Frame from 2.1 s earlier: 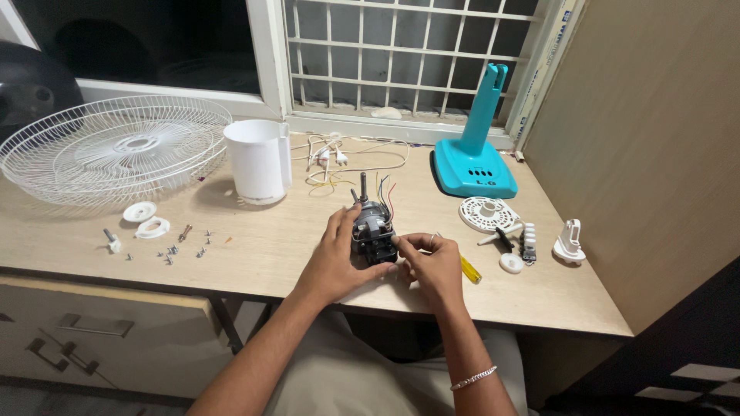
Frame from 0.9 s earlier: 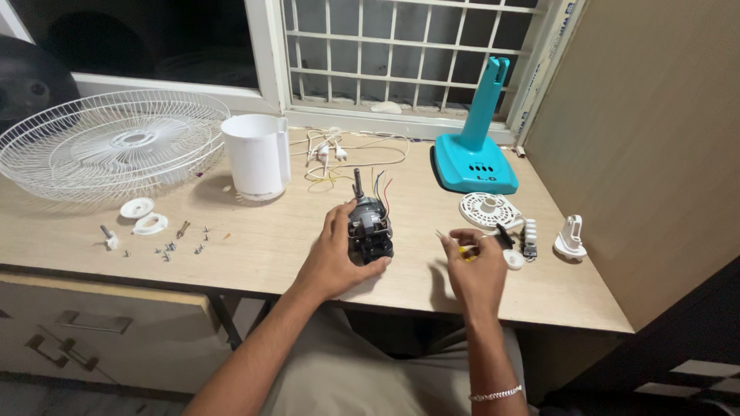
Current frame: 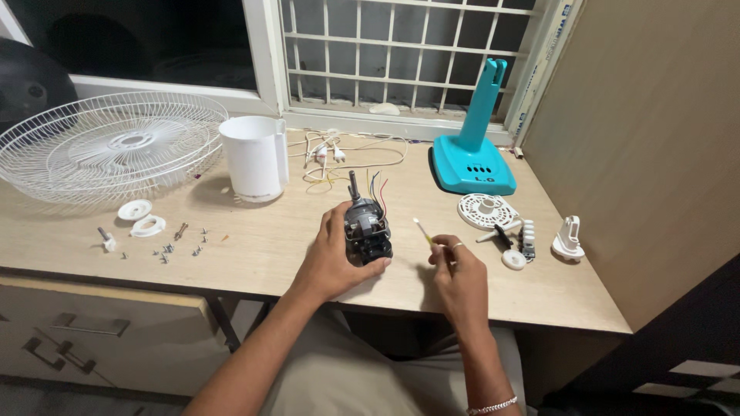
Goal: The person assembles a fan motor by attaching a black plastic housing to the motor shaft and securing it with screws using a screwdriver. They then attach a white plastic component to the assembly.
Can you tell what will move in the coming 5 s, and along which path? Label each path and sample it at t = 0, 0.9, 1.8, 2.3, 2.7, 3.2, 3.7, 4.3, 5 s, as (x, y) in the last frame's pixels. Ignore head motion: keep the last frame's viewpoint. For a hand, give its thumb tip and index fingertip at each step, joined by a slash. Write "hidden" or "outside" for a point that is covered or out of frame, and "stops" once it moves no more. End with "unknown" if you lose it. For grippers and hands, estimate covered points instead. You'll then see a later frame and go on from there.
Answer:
yellow-handled screwdriver: (431, 242) (424, 267) (420, 262) (418, 264) (420, 264) (415, 262) (419, 265) (415, 266) (413, 263)
right hand: (435, 247)/(435, 239) (407, 258)/(412, 250) (407, 259)/(415, 251) (404, 260)/(409, 247) (406, 256)/(410, 246) (405, 265)/(407, 247) (405, 253)/(408, 248) stops

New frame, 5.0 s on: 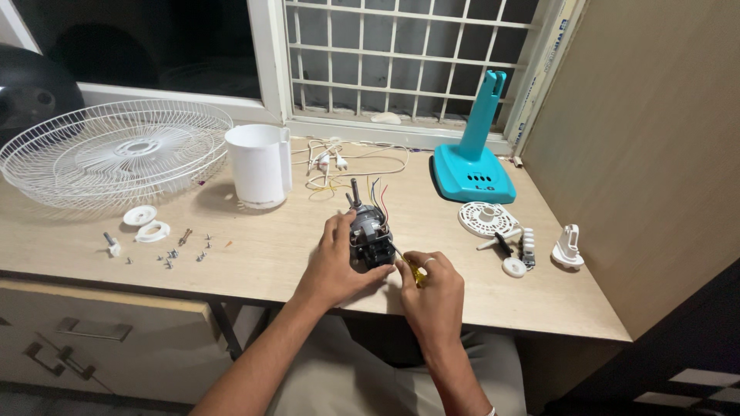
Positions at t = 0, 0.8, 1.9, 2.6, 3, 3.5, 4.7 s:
yellow-handled screwdriver: (414, 269) (417, 271) (410, 250) (417, 244) (408, 248) (409, 248) (414, 243)
left hand: (391, 270)/(350, 211) (389, 269)/(351, 211) (381, 270)/(351, 212) (383, 268)/(350, 208) (376, 252)/(352, 210) (377, 250)/(350, 208) (370, 264)/(371, 235)
right hand: (401, 259)/(406, 254) (403, 256)/(406, 254) (397, 247)/(400, 248) (403, 238)/(400, 248) (396, 244)/(392, 246) (394, 244)/(390, 247) (404, 239)/(399, 245)

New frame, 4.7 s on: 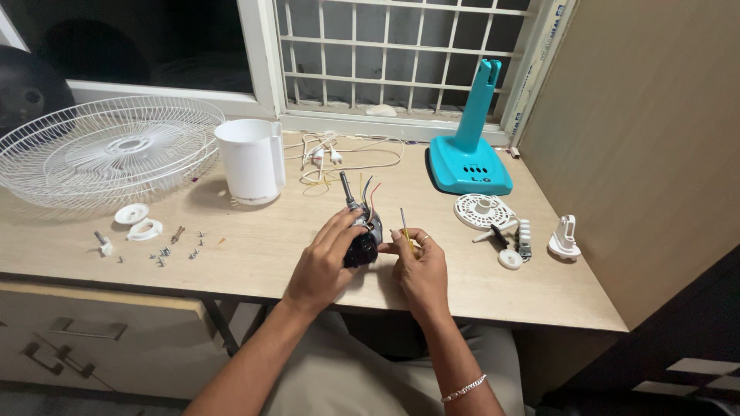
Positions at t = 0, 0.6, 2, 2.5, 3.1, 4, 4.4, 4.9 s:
yellow-handled screwdriver: (407, 237) (407, 236) (394, 231) (394, 231) (419, 252) (406, 268) stops
right hand: (396, 233)/(392, 239) (396, 232)/(393, 237) (381, 237)/(385, 245) (384, 237)/(393, 235) (406, 251)/(414, 235) (394, 260)/(397, 252) (387, 259)/(391, 249) (391, 249)/(394, 247)

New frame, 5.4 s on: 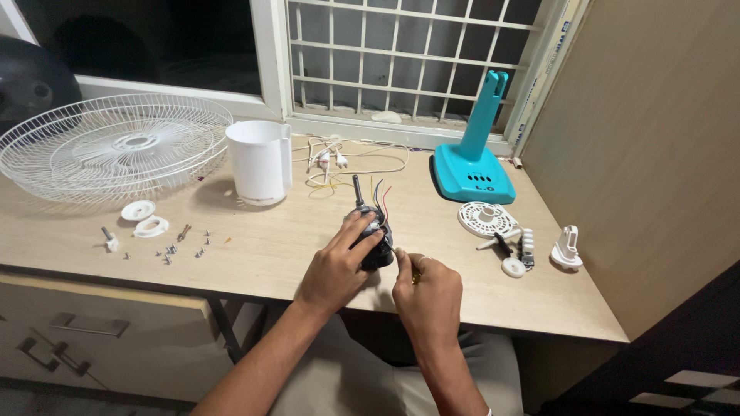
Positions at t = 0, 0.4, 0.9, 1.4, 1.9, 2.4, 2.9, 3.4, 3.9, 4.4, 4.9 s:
yellow-handled screwdriver: (413, 272) (408, 268) (404, 267) (404, 267) (409, 266) (412, 270) (418, 271) (418, 270) (428, 272) stops
left hand: (366, 263)/(380, 232) (363, 265)/(379, 232) (365, 267)/(380, 233) (365, 267)/(382, 232) (369, 270)/(382, 233) (389, 272)/(381, 230) (380, 244)/(339, 196) (379, 246)/(359, 214) (381, 247)/(352, 211) stops
right hand: (400, 253)/(402, 257) (393, 256)/(400, 254) (392, 260)/(400, 254) (393, 261)/(402, 255) (394, 259)/(407, 253) (401, 267)/(411, 261) (405, 266)/(413, 258) (404, 272)/(414, 255) (411, 255)/(413, 255) stops

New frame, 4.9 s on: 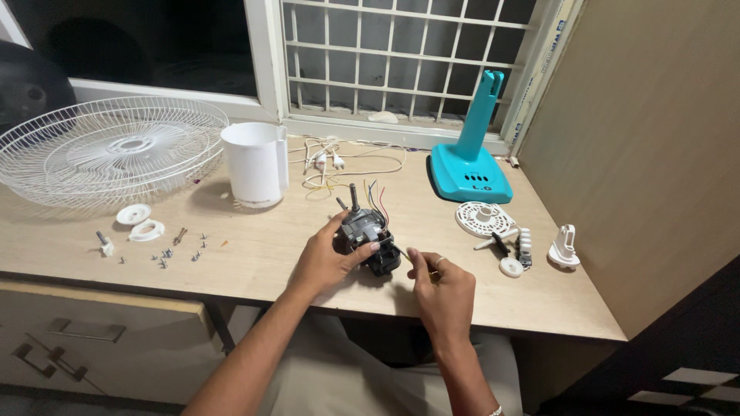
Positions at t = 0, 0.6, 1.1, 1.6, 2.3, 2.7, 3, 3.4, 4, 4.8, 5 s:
right hand: (409, 255)/(412, 257) (405, 256)/(422, 253) (410, 260)/(419, 269) (406, 264)/(414, 258) (405, 262)/(419, 261) (414, 261)/(423, 261) (409, 268)/(429, 263) (412, 259)/(425, 261) (413, 269)/(429, 262) (407, 267)/(423, 259) (408, 261)/(418, 258)

